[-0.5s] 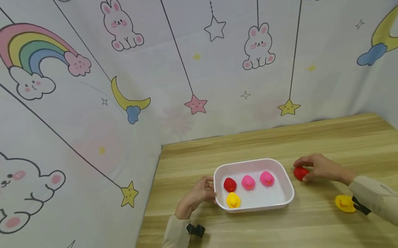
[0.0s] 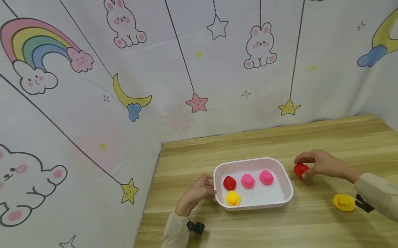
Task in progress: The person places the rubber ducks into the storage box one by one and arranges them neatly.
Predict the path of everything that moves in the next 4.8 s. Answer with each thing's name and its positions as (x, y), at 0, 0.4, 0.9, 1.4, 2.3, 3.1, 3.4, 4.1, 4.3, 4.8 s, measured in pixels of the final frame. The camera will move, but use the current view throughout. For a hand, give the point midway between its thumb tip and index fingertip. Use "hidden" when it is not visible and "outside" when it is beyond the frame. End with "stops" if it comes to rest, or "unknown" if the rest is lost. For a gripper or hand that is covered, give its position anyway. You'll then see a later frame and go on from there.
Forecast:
red rubber duck: (301, 170) (296, 168) (279, 168) (260, 173) (250, 193) (251, 195) stops
right hand: (290, 168) (286, 166) (270, 165) (252, 170) (241, 193) (244, 196) (246, 184) (293, 177) (307, 178) (338, 186)

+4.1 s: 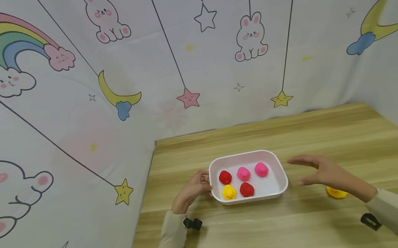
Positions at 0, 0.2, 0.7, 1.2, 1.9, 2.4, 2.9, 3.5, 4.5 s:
yellow rubber duck: (336, 191) (336, 191) (336, 191) (342, 188) (336, 179) (325, 170) (307, 166) (277, 168) (269, 184)
right hand: (287, 170) (300, 171) (330, 177) (331, 185) (325, 176) (315, 168) (298, 165) (270, 167) (263, 184)

